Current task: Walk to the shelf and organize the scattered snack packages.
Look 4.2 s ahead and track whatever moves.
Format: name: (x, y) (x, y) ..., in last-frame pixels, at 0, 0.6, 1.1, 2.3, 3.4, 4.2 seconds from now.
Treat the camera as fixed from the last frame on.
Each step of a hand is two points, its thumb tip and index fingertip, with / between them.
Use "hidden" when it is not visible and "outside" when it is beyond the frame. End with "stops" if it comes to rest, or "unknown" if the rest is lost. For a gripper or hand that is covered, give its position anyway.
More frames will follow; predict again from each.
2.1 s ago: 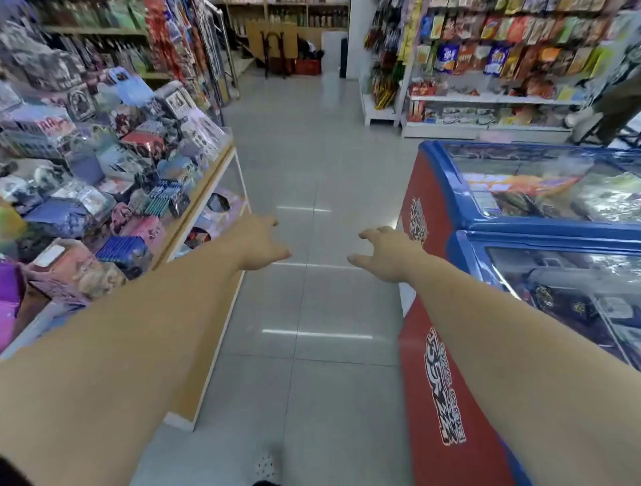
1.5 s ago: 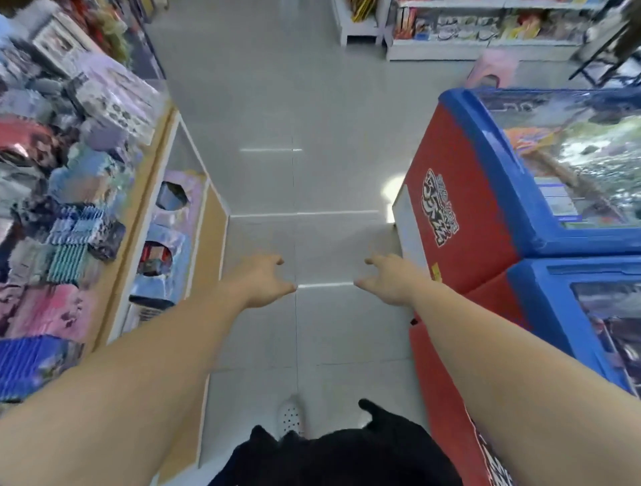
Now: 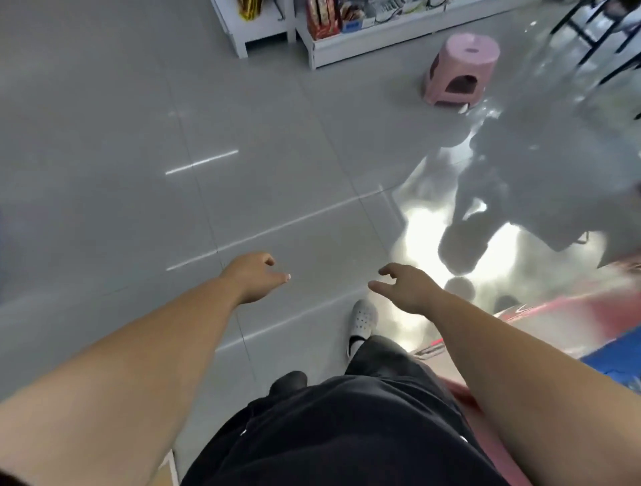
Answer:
left hand: (290, 274)/(273, 263) (376, 87)/(362, 89) outside outside outside outside
right hand: (369, 283)/(379, 272) (423, 102)/(429, 111) outside outside outside outside

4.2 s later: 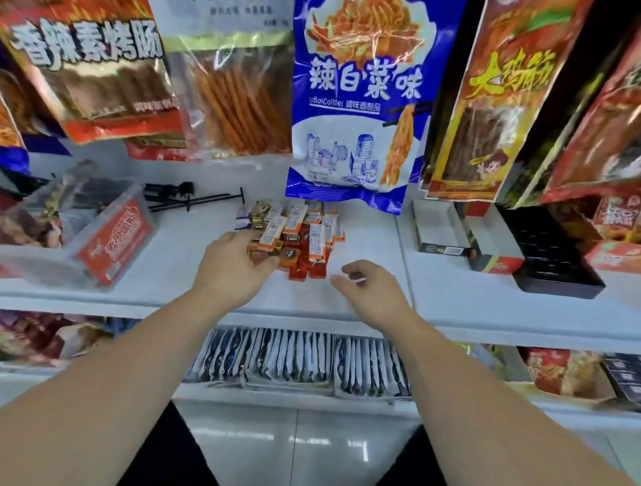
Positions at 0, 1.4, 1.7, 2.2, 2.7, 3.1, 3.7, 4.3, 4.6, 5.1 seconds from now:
white and orange snack stick: (317, 240) (406, 245) (414, 242) (407, 243) (400, 244) stops
white and orange snack stick: (272, 231) (345, 253) (372, 250) (386, 248) (385, 249) (385, 249) (385, 249) (385, 249) (385, 249) hidden
white and orange snack stick: (295, 217) (295, 217) (295, 217) (295, 217) (297, 218) (303, 221) (366, 242) (380, 242) hidden hidden
white and orange snack stick: (330, 227) (330, 227) (330, 227) (330, 227) (328, 223) (329, 227) (412, 239) (407, 238) hidden hidden
left hand: (278, 256)/(267, 237) (344, 266)/(347, 254) (379, 265)/(371, 255) (349, 245)/(345, 234) (301, 219)/(284, 232) (301, 230)/(291, 227) (365, 250)/(356, 253) (381, 243)/(368, 248) (326, 232)/(314, 223) (309, 255)/(302, 229)
right hand: (332, 272)/(341, 266) (405, 264)/(414, 268) (415, 259)/(421, 264) (393, 239)/(399, 246) (326, 228)/(338, 234) (323, 234)/(335, 229) (411, 251)/(420, 252) (404, 253)/(412, 254) (380, 236)/(387, 238) (330, 224)/(342, 236)

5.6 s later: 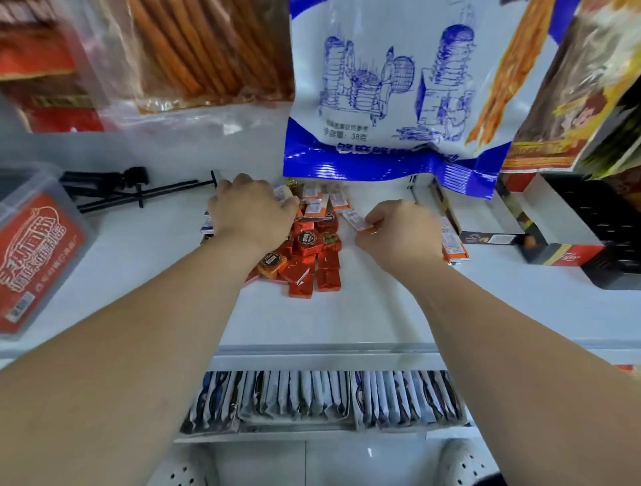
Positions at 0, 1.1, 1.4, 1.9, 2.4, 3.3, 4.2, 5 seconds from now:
white and orange snack stick: (355, 220) (425, 231) (425, 231) hidden hidden hidden hidden hidden
white and orange snack stick: (283, 194) (268, 192) (245, 205) (277, 201) (405, 216) (368, 249) stops
white and orange snack stick: (316, 206) (316, 206) (314, 198) (376, 210) (452, 231) hidden hidden hidden
white and orange snack stick: hidden hidden hidden (338, 199) (338, 199) (338, 199) (340, 198) (426, 220)
white and blue snack stick: (216, 221) (216, 221) (216, 221) (216, 221) (216, 221) (225, 223) (219, 209) (325, 215)
left hand: (292, 193)/(267, 207) (268, 208)/(250, 208) (240, 223)/(232, 218) (278, 218)/(265, 230) (409, 223)/(377, 241) (231, 220)/(223, 205) (227, 225)/(218, 218) (323, 231)/(320, 212)
right hand: (357, 228)/(365, 225) (326, 200)/(349, 193) (305, 204)/(320, 199) (371, 211)/(371, 216) (458, 240)/(459, 238) (348, 205)/(352, 200) (349, 212)/(352, 205) (431, 235)/(434, 229)

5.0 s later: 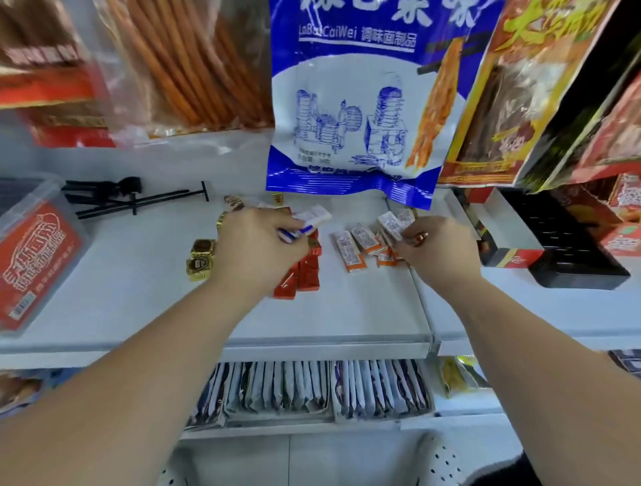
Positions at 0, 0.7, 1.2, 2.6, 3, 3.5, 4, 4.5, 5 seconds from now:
white and blue snack stick: (306, 222) (360, 230) (370, 224) (365, 218) stops
white and blue snack stick: hidden hidden hidden (254, 207) (243, 207) (263, 204) (388, 212) stops
red square chocolate: hidden hidden hidden hidden hidden hidden (307, 230) (307, 230) (262, 234)
left hand: (303, 236)/(300, 220) (372, 261)/(360, 246) (382, 247)/(376, 219) (215, 232)/(215, 227) (212, 233)/(216, 229) (212, 233)/(208, 215) (267, 272)/(248, 239) (272, 293)/(231, 223) (243, 280)/(216, 220)
right hand: (400, 240)/(403, 235) (389, 258)/(392, 230) (403, 249)/(405, 223) (231, 219)/(263, 209) (233, 214)/(262, 216) (273, 197)/(281, 199) (404, 210)/(412, 211) (320, 204)/(328, 191) (267, 226)/(285, 220)

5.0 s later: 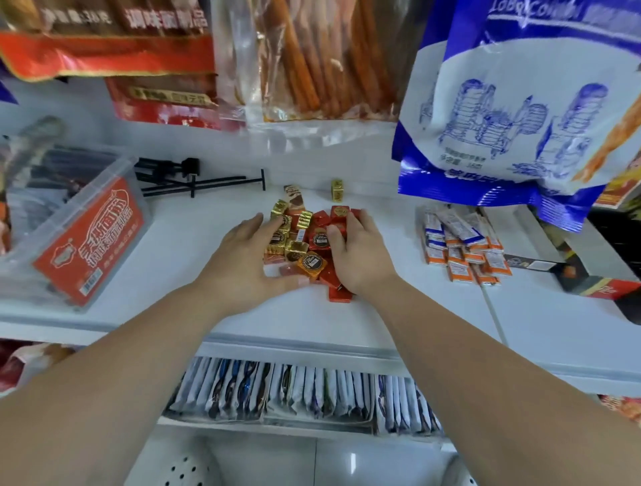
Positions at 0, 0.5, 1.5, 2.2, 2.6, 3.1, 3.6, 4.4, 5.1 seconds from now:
pair of gold chocolates: (277, 240) (215, 239) (232, 239) (234, 213) (358, 256) (371, 264) stops
red square chocolate: (330, 234) (283, 234) (293, 223) (375, 237) stops
red square chocolate: hidden hidden hidden (302, 247) (386, 252) (402, 243) (403, 248) stops
orange square chocolate: (311, 264) (253, 253) (250, 253) (250, 253) (250, 253) (250, 253) (254, 250) (252, 229) (351, 234)
red square chocolate: hidden hidden hidden hidden hidden hidden (294, 263) (315, 237) (437, 244)
left hand: (308, 280)/(278, 213) (235, 258)/(222, 216) (237, 248)/(237, 228) (238, 219)/(228, 202) (357, 255)/(353, 243) (354, 262)/(349, 222) (268, 273)/(260, 251) (259, 243)/(250, 226) (354, 237)/(346, 226)
right hand: (331, 224)/(345, 219) (253, 236)/(274, 212) (282, 233)/(282, 213) (293, 253)/(300, 237) (374, 258)/(390, 254) (384, 227)/(385, 229) (274, 270)/(279, 253) (297, 229)/(311, 229) (408, 248)/(421, 248)

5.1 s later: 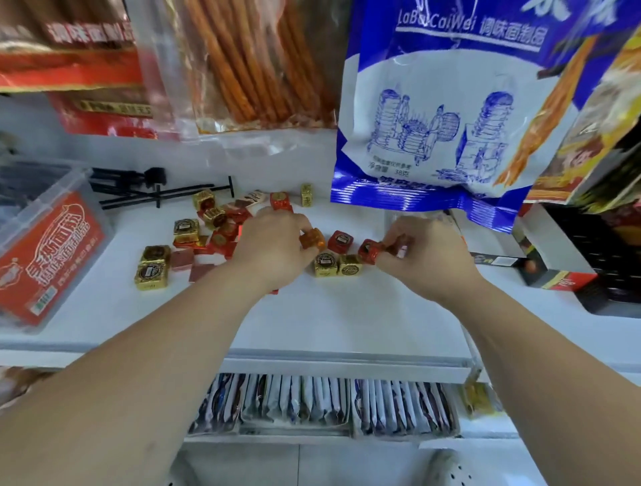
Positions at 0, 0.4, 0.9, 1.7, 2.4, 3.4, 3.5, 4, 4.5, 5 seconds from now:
orange square chocolate: (312, 240) (329, 244) (326, 247) (321, 253) (321, 253) (321, 253) (321, 253) (321, 253) (321, 253) hidden
red square chocolate: (400, 246) (372, 248) hidden hidden hidden hidden hidden hidden hidden hidden
red square chocolate: hidden hidden (269, 227) (351, 220) (345, 232) hidden hidden hidden hidden hidden
red square chocolate: (247, 233) (247, 233) (249, 233) (288, 228) (318, 257) hidden hidden hidden hidden hidden
flat red candy: (285, 211) (285, 211) (285, 211) (285, 211) (285, 211) (285, 211) (285, 211) (278, 207) (299, 223) (297, 223)
left hand: (321, 241)/(313, 230) (330, 238)/(331, 230) (241, 233)/(242, 228) (290, 226)/(284, 222) (292, 236)/(308, 234) (250, 242)/(251, 236) (253, 244)/(253, 241) (213, 233)/(221, 220) (225, 236)/(230, 215) (199, 232)/(201, 211)
right hand: (372, 250)/(385, 249) (375, 248)/(370, 248) (271, 230)/(269, 211) (344, 220)/(350, 212) (357, 222)/(340, 220) (304, 262)/(325, 245) (303, 259)/(321, 244) (275, 212)/(266, 197) (306, 220)/(313, 230) (295, 230)/(295, 213)

